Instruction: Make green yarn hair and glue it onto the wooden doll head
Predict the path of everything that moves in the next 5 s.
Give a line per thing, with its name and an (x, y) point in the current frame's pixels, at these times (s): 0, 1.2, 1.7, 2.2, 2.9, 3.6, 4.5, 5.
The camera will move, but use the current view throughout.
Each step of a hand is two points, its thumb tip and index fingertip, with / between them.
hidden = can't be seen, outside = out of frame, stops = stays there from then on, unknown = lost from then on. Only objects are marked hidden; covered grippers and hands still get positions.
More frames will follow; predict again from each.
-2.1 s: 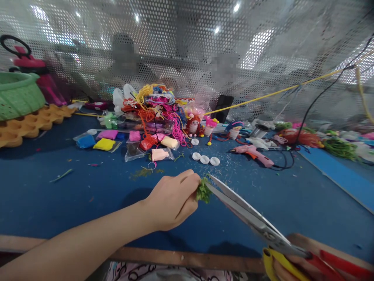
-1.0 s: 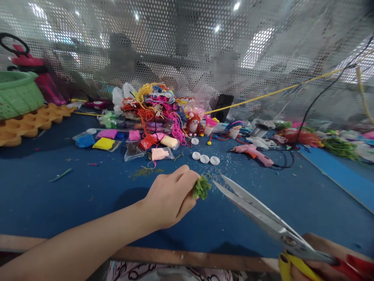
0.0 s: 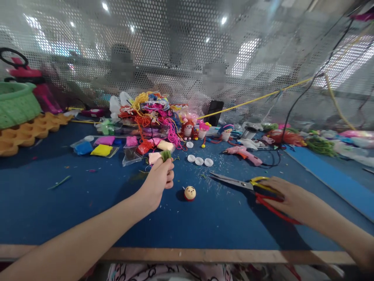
green yarn bundle: (166, 157) (172, 157) (177, 159) (183, 173) (184, 176) (183, 172) stops
scissors with red and yellow handles: (248, 185) (234, 181) (247, 183) stops
pink hot glue gun: (243, 152) (243, 152) (243, 152) (239, 149) (235, 145) (224, 145) stops
left hand: (174, 161)/(173, 162) (178, 160)/(174, 167) (180, 169)/(175, 169) (180, 196)/(187, 188) (186, 187)/(184, 189) (188, 181)/(183, 183) stops
right hand: (262, 197)/(255, 188) (233, 183)/(228, 176) (230, 179)/(229, 180) unknown

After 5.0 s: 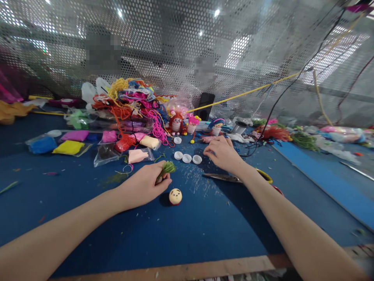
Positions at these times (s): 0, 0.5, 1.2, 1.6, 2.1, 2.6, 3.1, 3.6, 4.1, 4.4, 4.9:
right hand: (205, 153)/(205, 155) (225, 148)/(229, 149) (236, 161)/(233, 157) (212, 147)/(219, 142) (212, 148)/(207, 146) (205, 152)/(204, 156) (205, 152)/(204, 155) (201, 154)/(203, 154) (202, 152)/(207, 157) (211, 155)/(214, 160) unknown

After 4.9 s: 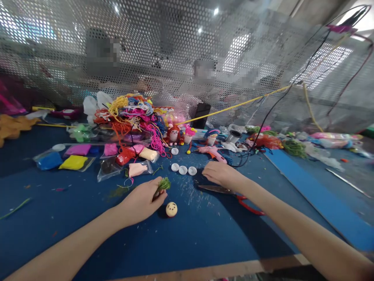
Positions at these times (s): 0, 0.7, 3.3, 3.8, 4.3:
green yarn bundle: (164, 185) (164, 185) (166, 187) (166, 187) (158, 177)

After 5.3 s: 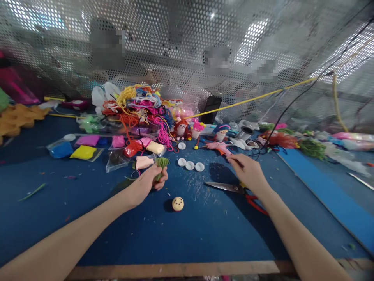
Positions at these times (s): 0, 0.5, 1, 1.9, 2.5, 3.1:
green yarn bundle: (161, 164) (163, 164) (209, 170) (255, 156) stops
left hand: (164, 166)/(163, 176) (168, 167)/(165, 181) (209, 178)/(209, 186) unknown
right hand: (229, 161)/(226, 161) (281, 215)/(281, 212) (232, 192)/(219, 175) (262, 146)/(256, 153) (257, 147)/(251, 153) (256, 147)/(251, 153)

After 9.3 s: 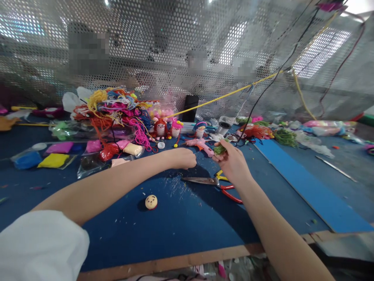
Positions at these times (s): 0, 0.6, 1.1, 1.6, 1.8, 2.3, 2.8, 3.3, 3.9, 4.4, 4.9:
left hand: (186, 166)/(186, 168) (187, 163)/(186, 166) (187, 164)/(189, 166) (188, 163)/(186, 166) (188, 163)/(186, 167) (190, 158)/(188, 162) (191, 170)/(189, 175) stops

